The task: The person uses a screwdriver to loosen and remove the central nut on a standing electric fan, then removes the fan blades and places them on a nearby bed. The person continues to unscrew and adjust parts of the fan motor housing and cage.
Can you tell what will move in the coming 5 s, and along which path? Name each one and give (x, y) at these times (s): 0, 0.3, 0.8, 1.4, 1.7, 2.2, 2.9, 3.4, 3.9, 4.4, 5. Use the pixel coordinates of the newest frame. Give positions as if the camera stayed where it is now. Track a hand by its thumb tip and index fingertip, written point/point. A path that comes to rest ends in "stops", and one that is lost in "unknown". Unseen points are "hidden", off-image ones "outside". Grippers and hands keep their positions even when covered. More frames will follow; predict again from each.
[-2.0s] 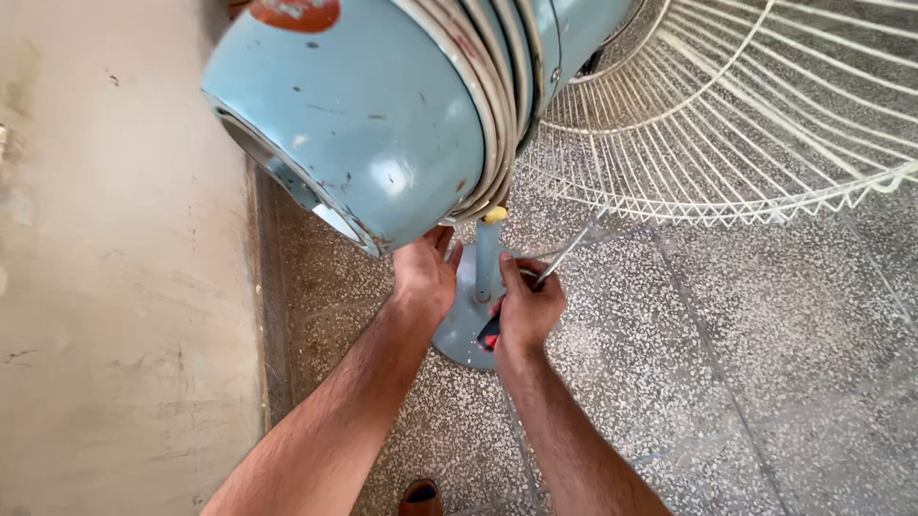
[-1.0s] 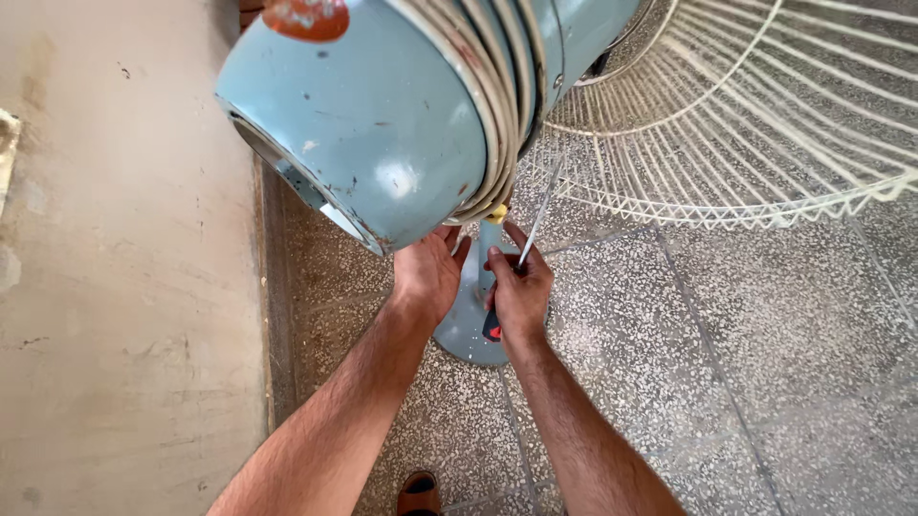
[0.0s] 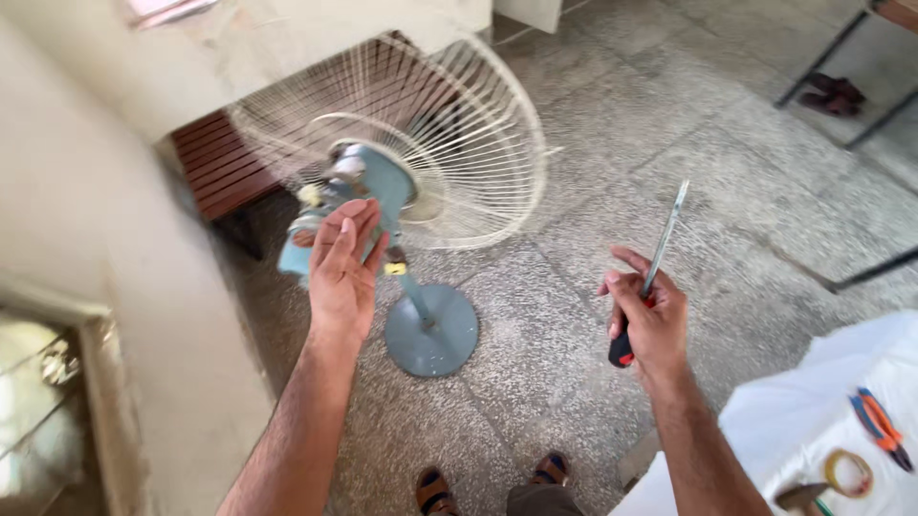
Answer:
screwdriver with red and black handle: (647, 287) (818, 325) outside outside outside outside outside outside outside outside (774, 362)
left hand: (345, 225)/(357, 209) (573, 185)/(585, 175) outside outside outside outside outside outside outside outside outside
right hand: (609, 279)/(612, 254) (778, 308)/(773, 296) outside outside outside outside outside outside outside outside (770, 405)/(824, 387)

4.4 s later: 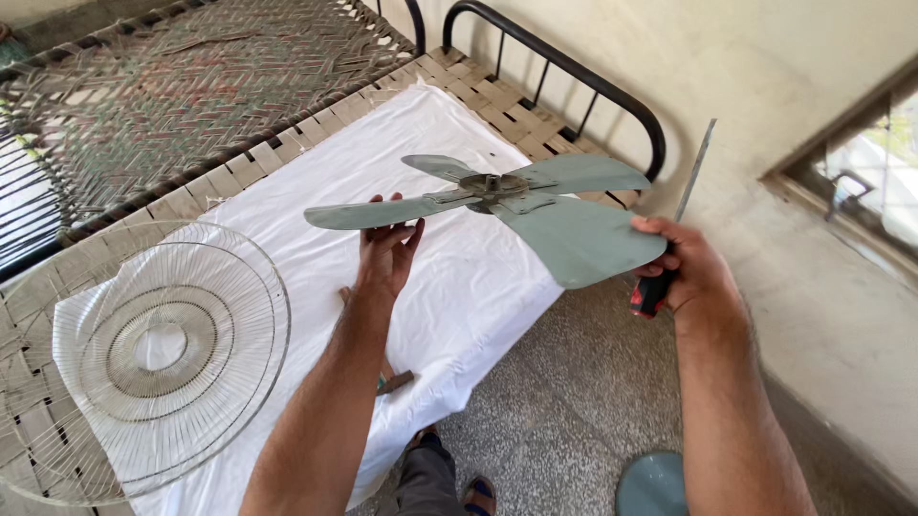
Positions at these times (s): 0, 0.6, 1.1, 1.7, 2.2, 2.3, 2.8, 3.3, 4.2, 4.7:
screwdriver with red and black handle: (674, 229) (637, 411) outside outside outside outside outside outside outside outside
grey-green four-blade fan propeller: (492, 192) (460, 315) (448, 437) outside outside outside outside outside outside outside
left hand: (410, 232)/(379, 202) (362, 258)/(355, 235) (375, 349)/(380, 322) outside outside outside outside outside outside outside
right hand: (645, 223)/(656, 238) (659, 375)/(614, 389) outside outside outside outside outside outside outside outside

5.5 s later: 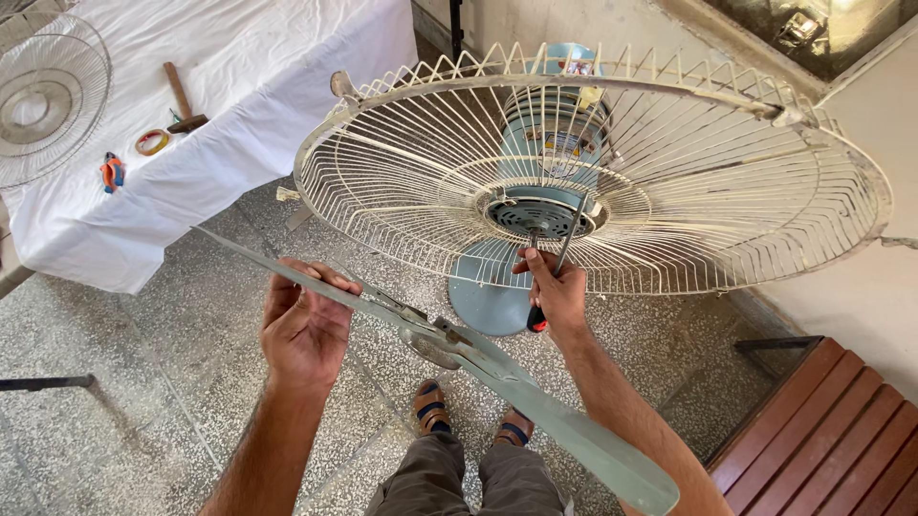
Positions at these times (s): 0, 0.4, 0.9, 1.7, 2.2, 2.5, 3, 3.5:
screwdriver with red and black handle: (556, 269) (638, 336) (674, 355) (664, 285) (655, 259) (630, 274) (604, 279) (609, 276)
grey-green four-blade fan propeller: (436, 344) (477, 325) (508, 324) (528, 277) (523, 256) stops
left hand: (313, 283)/(310, 277) (340, 277)/(333, 263) (358, 279)/(357, 272) (510, 316)/(463, 245) (520, 285)/(481, 242) (519, 281)/(481, 243) (520, 282)/(482, 240) (524, 280)/(484, 235)
right hand: (531, 254)/(521, 257) (612, 314)/(608, 304) (661, 342)/(639, 321) (674, 281)/(644, 277) (641, 261)/(633, 253) (573, 279)/(583, 253) (552, 279)/(571, 256) (556, 279)/(572, 256)

